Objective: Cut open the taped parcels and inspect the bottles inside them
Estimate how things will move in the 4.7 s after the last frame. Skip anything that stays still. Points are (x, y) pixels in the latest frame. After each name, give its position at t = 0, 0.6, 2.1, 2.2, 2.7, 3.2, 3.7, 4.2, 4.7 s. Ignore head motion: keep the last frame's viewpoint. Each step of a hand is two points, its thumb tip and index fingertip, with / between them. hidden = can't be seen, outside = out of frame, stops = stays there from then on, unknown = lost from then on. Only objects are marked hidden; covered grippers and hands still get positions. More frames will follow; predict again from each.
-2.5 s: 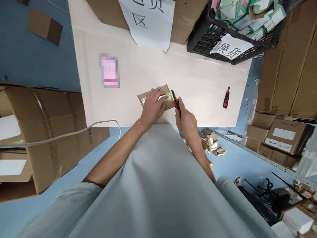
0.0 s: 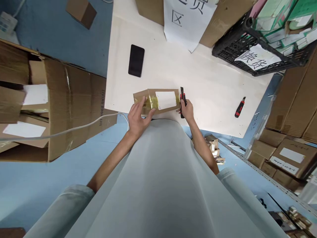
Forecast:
small taped cardboard parcel: (158, 101) (177, 105) (179, 106) (179, 105) (177, 105) (167, 104) (177, 100) stops
red and black utility knife: (183, 101) (188, 108) (204, 114) (204, 113) (200, 114) (190, 110) (196, 100) (185, 110) (171, 111)
left hand: (153, 109)/(147, 95) (164, 104)/(165, 99) (165, 106)/(165, 99) (165, 106)/(164, 99) (165, 104)/(162, 97) (149, 97)/(146, 93) (161, 102)/(162, 99) (167, 93)/(167, 89) (168, 93)/(168, 91)
right hand: (181, 99)/(181, 102) (188, 111)/(188, 109) (208, 117)/(207, 115) (207, 116)/(206, 114) (200, 115)/(196, 112) (190, 111)/(187, 109) (195, 103)/(192, 99) (182, 112)/(185, 102) (169, 114)/(172, 103)

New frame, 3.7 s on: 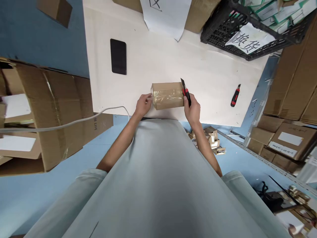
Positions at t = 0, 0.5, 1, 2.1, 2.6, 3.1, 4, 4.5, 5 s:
red and black utility knife: (186, 93) (171, 105) (152, 106) (154, 117) (191, 114) (190, 108) (184, 112) (179, 119) (159, 114)
left hand: (152, 99)/(153, 96) (155, 89)/(155, 85) (155, 89)/(156, 87) (156, 93)/(155, 90) (162, 93)/(161, 89) (184, 103)/(181, 101) (184, 103)/(183, 102) (166, 92)/(164, 85) (161, 93)/(155, 89)
right hand: (186, 97)/(183, 92) (173, 108)/(175, 97) (159, 111)/(161, 100) (160, 124)/(159, 112) (187, 117)/(188, 105) (187, 112)/(188, 97) (187, 125)/(190, 107) (180, 122)/(184, 108) (161, 115)/(162, 102)

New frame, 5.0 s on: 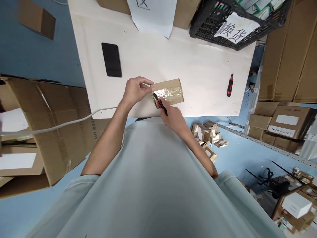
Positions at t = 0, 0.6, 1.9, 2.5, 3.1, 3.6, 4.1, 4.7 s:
small taped cardboard parcel: (167, 93) (167, 94) (167, 93) (163, 95) (159, 92) (168, 89) (168, 94) (167, 91)
red and black utility knife: hidden (155, 99) (201, 87) (204, 86) (209, 87) stops
left hand: (159, 88)/(153, 85) (157, 90)/(154, 87) (155, 86)/(142, 78) (162, 94)/(151, 89) (145, 91)/(136, 89) (152, 86)/(148, 90) (152, 89)/(149, 97) (159, 101)/(145, 87)
right hand: (163, 110)/(161, 98) (167, 118)/(163, 105) (192, 97)/(199, 91) (191, 100)/(195, 93) (177, 94)/(176, 94) (184, 92)/(183, 93) unknown

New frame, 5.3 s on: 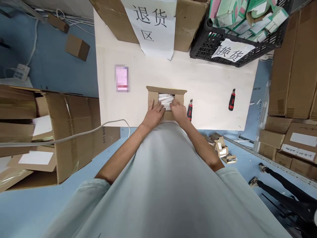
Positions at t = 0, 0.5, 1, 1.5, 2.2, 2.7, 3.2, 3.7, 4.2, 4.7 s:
bunch of white packing paper: (166, 101) (166, 101) (166, 101) (166, 103) (167, 102) (166, 103) (171, 49) (163, 75) stops
left hand: (162, 114)/(167, 110) (152, 110)/(151, 98) (158, 112)/(158, 91) (160, 109)/(161, 94) (163, 104)/(168, 102) (160, 105)/(166, 105) (159, 48)/(169, 52) (156, 77)/(161, 73) (161, 98)/(165, 91) (163, 108)/(168, 100)
right hand: (174, 107)/(170, 106) (181, 115)/(181, 105) (176, 113)/(176, 92) (174, 110)/(173, 96) (172, 105)/(168, 100) (170, 107)/(167, 105) (171, 58)/(169, 52) (165, 79)/(164, 72) (177, 95)/(173, 90) (176, 109)/(172, 106)

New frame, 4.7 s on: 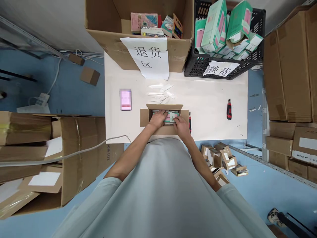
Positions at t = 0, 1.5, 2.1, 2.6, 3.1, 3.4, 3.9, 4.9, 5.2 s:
small taped cardboard parcel: (164, 120) (164, 120) (164, 120) (164, 120) (164, 120) (163, 119) (152, 123) stops
green and pink product box: (167, 118) (172, 113) (204, 117) (200, 117) (202, 117) stops
left hand: (163, 122)/(167, 115) (172, 119)/(164, 105) (202, 134)/(204, 127) (195, 127)/(194, 122) (171, 113)/(166, 110) (145, 119)/(138, 113) (128, 101)/(125, 97) (157, 100)/(160, 95) (152, 96)/(157, 96)
right hand: (175, 123)/(171, 120) (167, 129)/(181, 115) (200, 128)/(207, 121) (197, 127)/(204, 120) (195, 121)/(196, 116) (183, 117)/(184, 120) unknown

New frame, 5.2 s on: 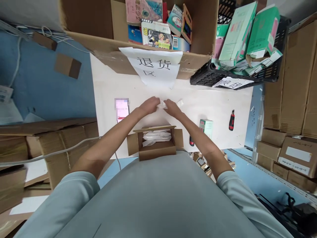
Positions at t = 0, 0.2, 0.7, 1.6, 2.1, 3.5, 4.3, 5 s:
small taped cardboard parcel: (156, 142) (156, 142) (156, 142) (156, 142) (156, 142) (156, 127) stops
bunch of white packing paper: (162, 104) (164, 104) (159, 138) (162, 136) stops
green and pink product box: (206, 128) (206, 128) (206, 128) (206, 128) (206, 128) (205, 130) (203, 132) (201, 123)
small white paper scrap: (180, 103) (180, 103) (180, 103) (178, 105) (186, 116) hidden hidden hidden
left hand: (156, 107)/(161, 107) (155, 109)/(162, 108) (155, 143)/(161, 136) (158, 116)/(162, 109) (138, 129)/(139, 122) (144, 140)/(137, 132) (221, 143)/(208, 123) (196, 125)/(192, 125)
right hand: (164, 108)/(162, 105) (167, 107)/(164, 104) (163, 140)/(160, 131) (181, 110)/(177, 100) (186, 123)/(184, 121) (202, 128)/(201, 123) (207, 144)/(213, 130) (210, 144)/(214, 127)

